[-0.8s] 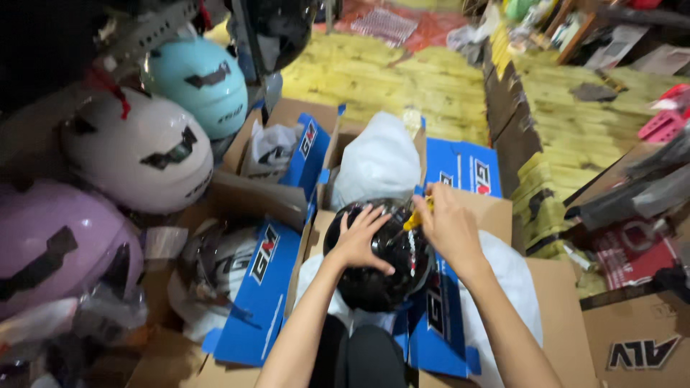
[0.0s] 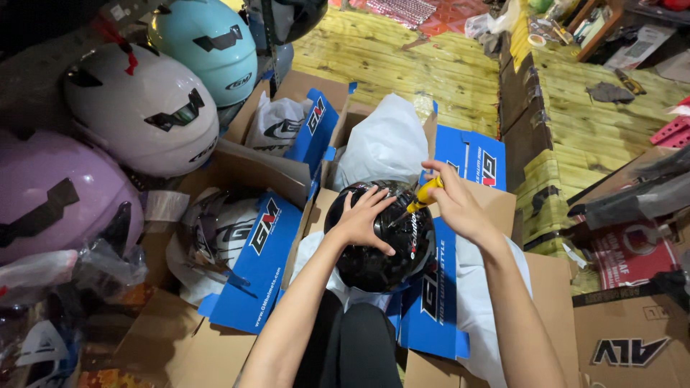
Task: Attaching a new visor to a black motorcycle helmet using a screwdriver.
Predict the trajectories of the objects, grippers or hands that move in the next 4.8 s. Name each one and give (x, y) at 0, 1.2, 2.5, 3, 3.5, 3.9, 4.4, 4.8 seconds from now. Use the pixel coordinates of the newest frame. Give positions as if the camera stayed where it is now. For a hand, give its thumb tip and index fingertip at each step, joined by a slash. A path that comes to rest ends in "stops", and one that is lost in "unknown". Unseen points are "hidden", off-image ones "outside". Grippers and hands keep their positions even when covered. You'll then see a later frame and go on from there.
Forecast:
yellow-handled screwdriver: (422, 198) (422, 199) (419, 200) (417, 199) (418, 198) (436, 207) (488, 271) (394, 248)
left hand: (398, 264)/(398, 205) (398, 264)/(398, 206) (398, 264)/(398, 206) (398, 264)/(399, 206) (398, 266)/(398, 206) (403, 268)/(397, 200) (411, 272)/(403, 227) (408, 258)/(408, 244)
right hand: (432, 194)/(424, 171) (413, 190)/(439, 194) (410, 192)/(437, 188) (417, 207)/(417, 182) (414, 196)/(433, 185) (435, 201)/(458, 194) (500, 289)/(509, 295) (403, 269)/(415, 262)

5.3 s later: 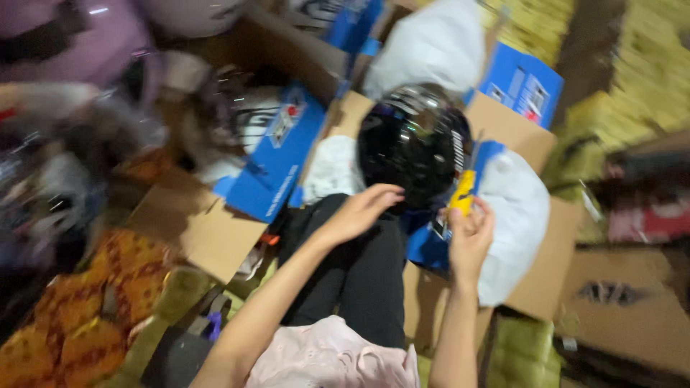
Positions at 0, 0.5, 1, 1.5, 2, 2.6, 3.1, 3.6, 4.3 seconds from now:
glossy black motorcycle helmet: (414, 147) (414, 147) (414, 147) (414, 147) (416, 157) (470, 190) (480, 235) (421, 176) (382, 164)
yellow-handled screwdriver: (465, 190) (525, 216) stops
white cloth helmet bag: (332, 170) (332, 170) (332, 170) (332, 170) (332, 170) (332, 170) (364, 186) (302, 26) (315, 71)
left hand: (393, 199)/(404, 193) (367, 217)/(374, 215) (356, 208)/(365, 208) (345, 185)/(347, 183) (378, 125)/(367, 146) (397, 124)/(394, 102) (356, 151)/(344, 155) (298, 83)/(281, 75) (337, 121)/(335, 125)
right hand: (457, 217)/(474, 208) (515, 232)/(523, 231) (515, 229)/(535, 231) (491, 206)/(503, 199) (467, 128)/(463, 138) (425, 236)/(439, 224) (476, 299)/(459, 285) (430, 215)/(414, 214) (450, 160)/(428, 158)

